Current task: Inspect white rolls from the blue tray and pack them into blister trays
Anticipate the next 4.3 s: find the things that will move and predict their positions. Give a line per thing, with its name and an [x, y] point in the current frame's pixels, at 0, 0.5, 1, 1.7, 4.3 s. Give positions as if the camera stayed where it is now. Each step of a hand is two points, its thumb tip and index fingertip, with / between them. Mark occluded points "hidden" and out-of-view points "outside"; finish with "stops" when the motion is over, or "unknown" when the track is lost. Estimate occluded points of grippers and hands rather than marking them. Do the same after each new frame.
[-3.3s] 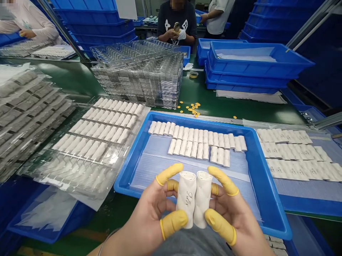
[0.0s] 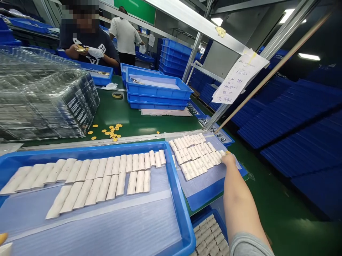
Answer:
right hand: [222, 152]/[225, 152] [221, 149]/[222, 147] [173, 170]/[172, 159] unknown

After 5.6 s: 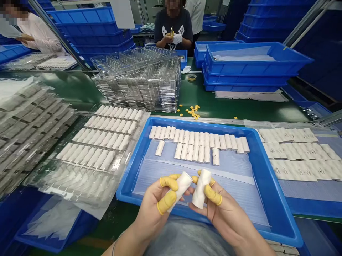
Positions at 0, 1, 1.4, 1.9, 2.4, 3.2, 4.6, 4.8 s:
white quilted roll: [179, 190] [184, 192] [184, 196] [186, 205] [191, 212] [190, 205] [190, 201] [190, 201]
white quilted roll: [201, 188] [202, 189] [199, 191] [200, 204] [207, 203] [207, 206] [206, 202] [206, 202]
left hand: [179, 196]/[179, 191] [183, 191]/[188, 171] [185, 199]/[191, 175] [188, 214]/[185, 175] [189, 218]/[188, 176] [192, 220]/[186, 171] [193, 236]/[185, 169] [192, 232]/[185, 170]
right hand: [202, 184]/[198, 175] [204, 196]/[203, 165] [196, 196]/[200, 165] [206, 210]/[195, 181] [215, 204]/[207, 176] [214, 198]/[205, 172] [215, 210]/[205, 169] [214, 212]/[204, 169]

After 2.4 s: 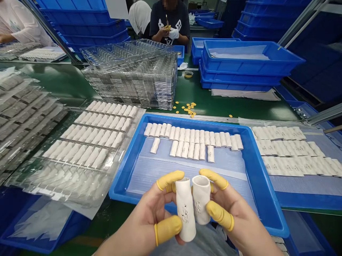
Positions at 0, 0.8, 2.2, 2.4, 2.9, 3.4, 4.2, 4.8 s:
white quilted roll: [185, 209] [183, 202] [184, 199] [184, 198] [184, 202] [185, 210] [183, 203] [181, 206]
white quilted roll: [201, 200] [201, 203] [200, 199] [200, 199] [202, 204] [201, 208] [198, 203] [198, 207]
left hand: [183, 216]/[183, 173] [186, 218]/[181, 168] [187, 234]/[180, 167] [186, 229]/[180, 168] [180, 204]/[180, 169] [183, 216]/[182, 172] [181, 212]/[179, 169] [179, 205]/[181, 175]
right hand: [209, 201]/[202, 173] [208, 195]/[199, 169] [209, 207]/[200, 166] [208, 209]/[199, 166] [215, 203]/[204, 171] [209, 216]/[202, 172] [211, 210]/[201, 169] [207, 218]/[201, 173]

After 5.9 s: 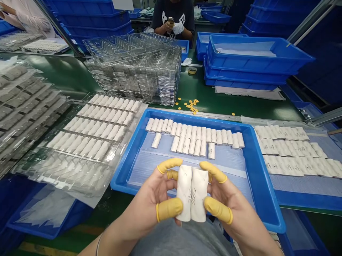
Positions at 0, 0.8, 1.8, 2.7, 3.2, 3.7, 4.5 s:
white quilted roll: [184, 193] [183, 194] [184, 196] [184, 200] [181, 185] [182, 196] [185, 194]
white quilted roll: [199, 195] [199, 197] [202, 192] [205, 199] [204, 189] [196, 196] [201, 199]
left hand: [184, 203]/[182, 162] [177, 193]/[182, 162] [187, 209]/[190, 181] [183, 203]/[191, 185] [181, 188]/[178, 171] [179, 204]/[174, 164] [180, 203]/[179, 167]
right hand: [208, 196]/[202, 163] [206, 234]/[198, 164] [196, 207]/[203, 176] [202, 202]/[201, 191] [203, 196]/[216, 184] [207, 200]/[203, 165] [212, 207]/[205, 168]

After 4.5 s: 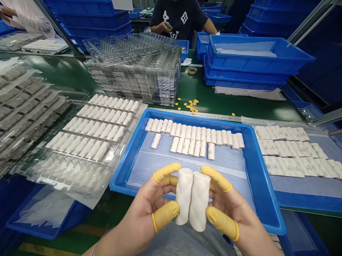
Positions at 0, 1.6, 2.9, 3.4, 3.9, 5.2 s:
white quilted roll: [183, 196] [178, 190] [103, 145] [108, 152] stops
white quilted roll: [199, 201] [194, 193] hidden [81, 179] [93, 177] [93, 177]
white quilted roll: [211, 151] [211, 151] [211, 151] [211, 151] [211, 151] [199, 185]
white quilted roll: [156, 141] [156, 141] [156, 141] [156, 141] [156, 141] [183, 187]
left hand: [178, 206]/[178, 168] [183, 203]/[180, 169] [111, 146]/[108, 142] [103, 170]/[97, 166] [123, 157]/[120, 148] [183, 201]/[181, 161]
right hand: [211, 210]/[204, 170] [197, 208]/[200, 173] unknown

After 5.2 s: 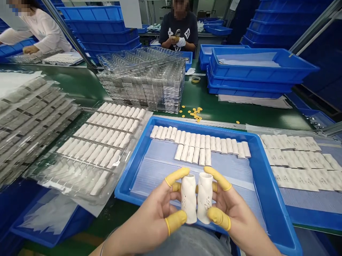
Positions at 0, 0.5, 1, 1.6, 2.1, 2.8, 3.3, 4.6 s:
white quilted roll: [205, 198] [207, 206] [208, 212] [211, 227] [213, 231] [205, 220] [206, 214] [203, 209]
white quilted roll: [189, 199] [192, 207] [191, 211] [191, 226] [189, 222] [186, 216] [189, 213] [185, 208]
left hand: [189, 214]/[187, 171] [188, 222]/[187, 173] [186, 220]/[187, 175] [184, 239]/[184, 181] unknown
right hand: [212, 206]/[205, 168] [218, 212]/[209, 172] [218, 214]/[209, 178] outside/[209, 181] [217, 194]/[192, 192] [218, 221]/[205, 179] [218, 224]/[209, 176] [216, 210]/[208, 174]

